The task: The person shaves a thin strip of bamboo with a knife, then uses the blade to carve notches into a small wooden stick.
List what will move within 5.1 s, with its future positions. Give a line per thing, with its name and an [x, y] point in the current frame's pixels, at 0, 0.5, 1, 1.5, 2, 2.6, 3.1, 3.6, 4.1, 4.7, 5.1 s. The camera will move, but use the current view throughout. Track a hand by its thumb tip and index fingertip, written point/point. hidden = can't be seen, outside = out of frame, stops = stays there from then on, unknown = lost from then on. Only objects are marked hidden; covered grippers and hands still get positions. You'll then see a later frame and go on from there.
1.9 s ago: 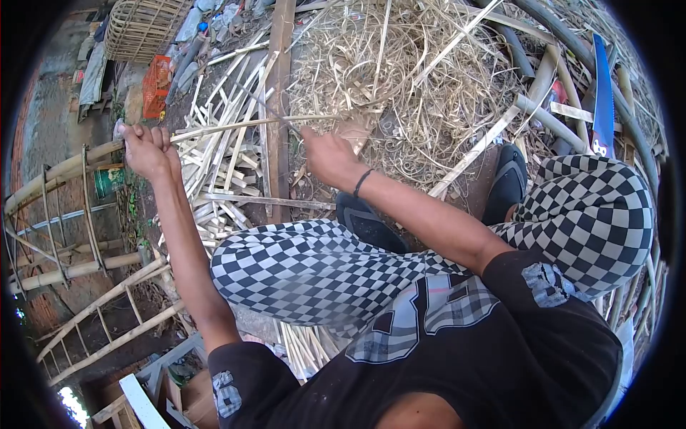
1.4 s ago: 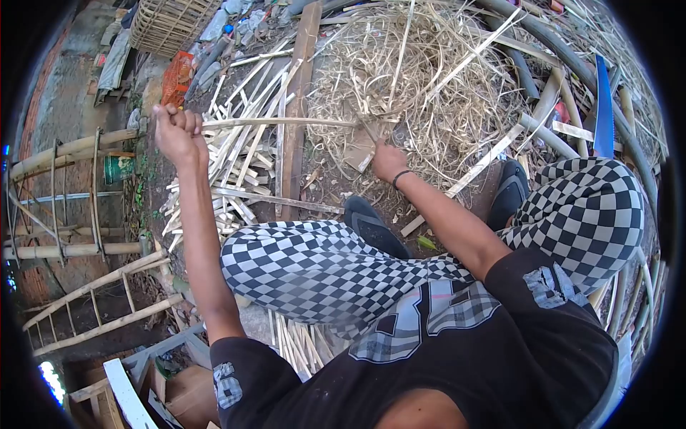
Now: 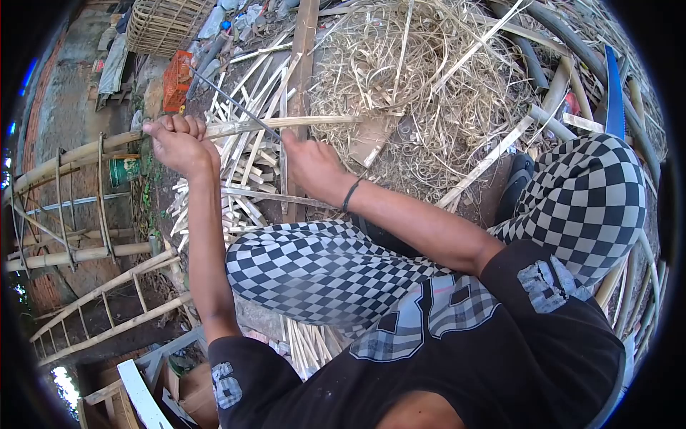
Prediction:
thin bamboo strip: [263, 124] [266, 121] [267, 123] [270, 122] [274, 117] [270, 119] [268, 122] [268, 120] [271, 120] [276, 119] [279, 120]
long machete knife: [257, 120] [243, 118] [307, 109] [328, 114] [339, 111] [287, 115] [297, 114] [325, 118] [349, 112] [256, 110] [252, 109]
left hand: [142, 119]/[172, 128] [146, 119]/[175, 131] [146, 118]/[175, 132] [151, 114]/[179, 129] [149, 99]/[179, 115] [147, 111]/[171, 124] [149, 115]/[173, 127] [151, 109]/[173, 123] [150, 106]/[178, 126] [159, 101]/[185, 128] [156, 103]/[181, 133]
right hand: [299, 155]/[292, 137] [294, 152]/[287, 137] [329, 139]/[324, 127] [348, 134]/[343, 122] [357, 129]/[353, 120] [323, 143]/[316, 128] [336, 144]/[331, 137] [349, 139]/[346, 131] [365, 138]/[365, 126] [310, 147]/[304, 130] [318, 148]/[306, 128]

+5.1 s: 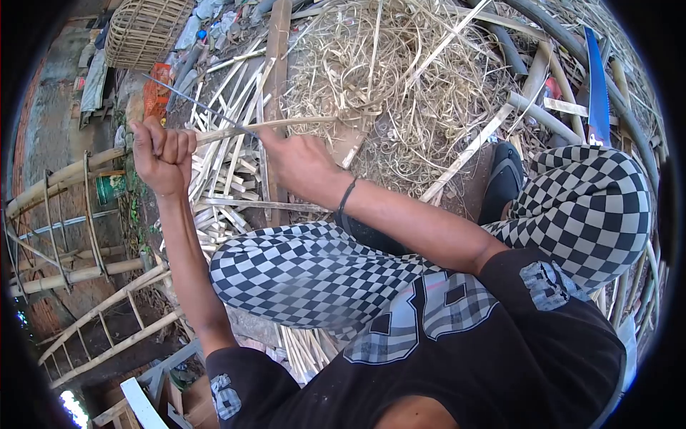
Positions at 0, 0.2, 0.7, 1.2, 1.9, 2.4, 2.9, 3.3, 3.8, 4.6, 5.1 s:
thin bamboo strip: [249, 128] [259, 125] [216, 131] [245, 133] [247, 133] [246, 135] [246, 135] [247, 132] [249, 130] stops
long machete knife: [225, 118] [335, 114] [249, 111] [292, 119] [228, 147] [223, 142] [238, 128] [241, 125] [286, 117] [329, 120] [337, 123]
left hand: [129, 121]/[155, 148] [127, 119]/[155, 144] [70, 171]/[106, 170] [110, 145]/[142, 154] [120, 145]/[148, 158] [125, 148]/[152, 161] [127, 147]/[155, 162] [124, 141]/[150, 159] [122, 135]/[147, 154] [135, 132]/[152, 151] [136, 131]/[154, 153]
right hand: [292, 152]/[279, 133] [348, 131]/[343, 119] [287, 145]/[280, 124] [314, 140]/[306, 121] [280, 172]/[270, 155] [269, 170]/[258, 154] [289, 155]/[279, 143] [289, 153]/[279, 136] [321, 144]/[314, 129] [342, 137]/[339, 129] [350, 139]/[346, 128]

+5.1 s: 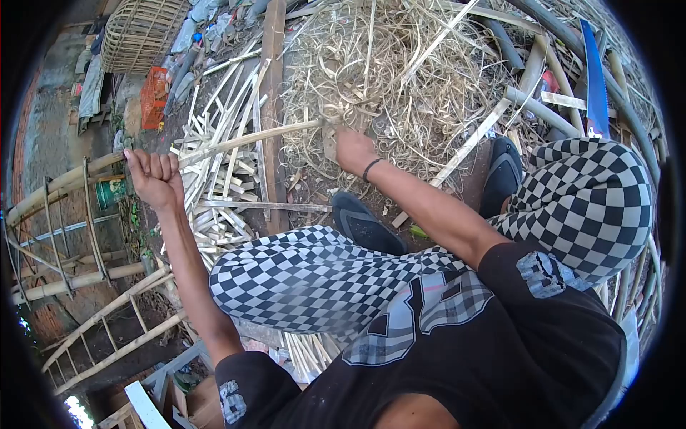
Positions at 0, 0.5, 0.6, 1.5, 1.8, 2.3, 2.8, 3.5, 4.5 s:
thin bamboo strip: [242, 139] [229, 150] [227, 150] [123, 206] [113, 147] [75, 139] [172, 67] [187, 103] [204, 111]
long machete knife: [330, 123] [285, 120] [272, 120] [282, 37] outside hidden outside [108, 14] [138, 17]
left hand: [124, 149]/[145, 169] [103, 185]/[144, 179] [103, 180]/[142, 179] [62, 295]/[76, 297] [78, 288]/[87, 288] [62, 219]/[67, 226] [71, 138]/[72, 121] [171, 69]/[179, 54] [199, 71]/[191, 68]
right hand: [344, 139]/[340, 128] [318, 141]/[314, 134] [306, 140]/[305, 134] [252, 46]/[275, 54] outside unknown

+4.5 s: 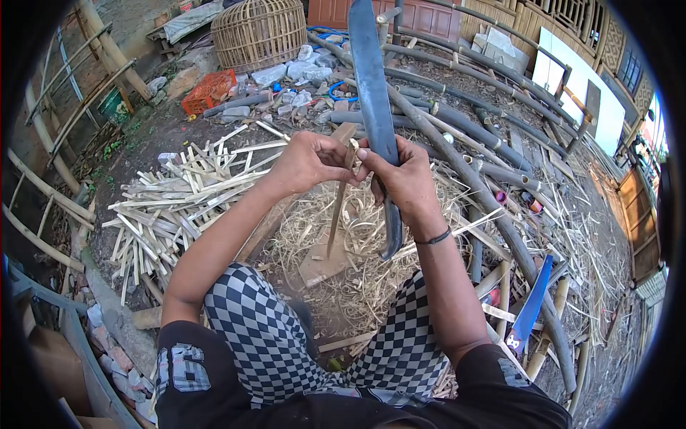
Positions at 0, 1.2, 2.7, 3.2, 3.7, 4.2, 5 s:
long machete knife: [377, 123] [382, 140] [353, 144] [353, 144] [363, 137] [361, 141] [358, 143]
left hand: [352, 175]/[345, 166] [335, 152]/[338, 139] [332, 148]/[334, 135] [342, 159]/[340, 126] [342, 164]/[348, 147] [344, 169]/[351, 154] [345, 176]/[351, 165]
right hand: [363, 149]/[363, 146] [373, 148]/[370, 155] [355, 156]/[359, 155] [358, 164]/[365, 155] [365, 155]/[369, 154] [363, 158]/[368, 154] [359, 169]/[374, 140]

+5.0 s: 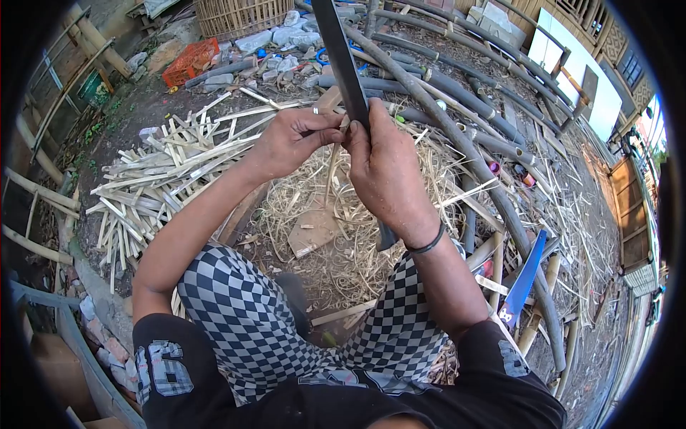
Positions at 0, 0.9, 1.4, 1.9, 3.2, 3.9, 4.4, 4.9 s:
long machete knife: [355, 99] [351, 99] [351, 101] [354, 106] [370, 112] [364, 121] [361, 116] [359, 124]
left hand: [339, 136]/[345, 125] [336, 135]/[341, 124] [336, 130]/[339, 122] [341, 122]/[326, 129] [340, 143]/[347, 115] [345, 145]/[345, 136] stops
right hand: [356, 127]/[373, 96] [353, 125]/[357, 119] [351, 123]/[359, 112] [354, 123]/[355, 106] [370, 127]/[365, 113] [370, 140]/[360, 127] [363, 132]/[355, 113] [351, 142]/[343, 130]

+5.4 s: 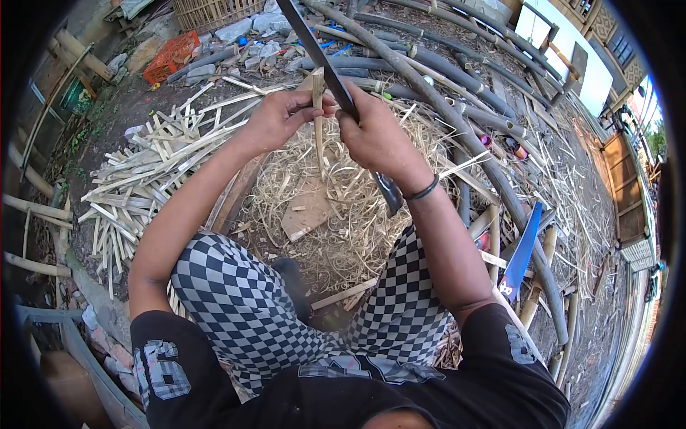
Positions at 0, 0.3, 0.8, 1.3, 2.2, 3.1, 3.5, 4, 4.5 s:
thin bamboo strip: [318, 127] [319, 127] [315, 122] [313, 117] [304, 116] [296, 119] [285, 126] [281, 138] [293, 149]
long machete knife: [340, 93] [336, 93] [325, 81] [331, 86] [314, 88] [306, 88] [326, 172] [314, 126] [326, 111]
left hand: [322, 111]/[331, 102] [322, 110]/[323, 99] [318, 74]/[307, 62] [315, 68]/[309, 55] [298, 71]/[291, 63] [293, 66]/[285, 58] [277, 70]/[271, 63] [277, 97]/[286, 86] [287, 103]/[285, 86]
right hand: [344, 110]/[334, 79] [339, 109]/[329, 78] [346, 109]/[336, 79] [329, 98]/[332, 98] [313, 102]/[317, 96] [308, 115]/[311, 104] [335, 183]/[335, 175] [315, 138]/[312, 135] [328, 131]/[330, 129]

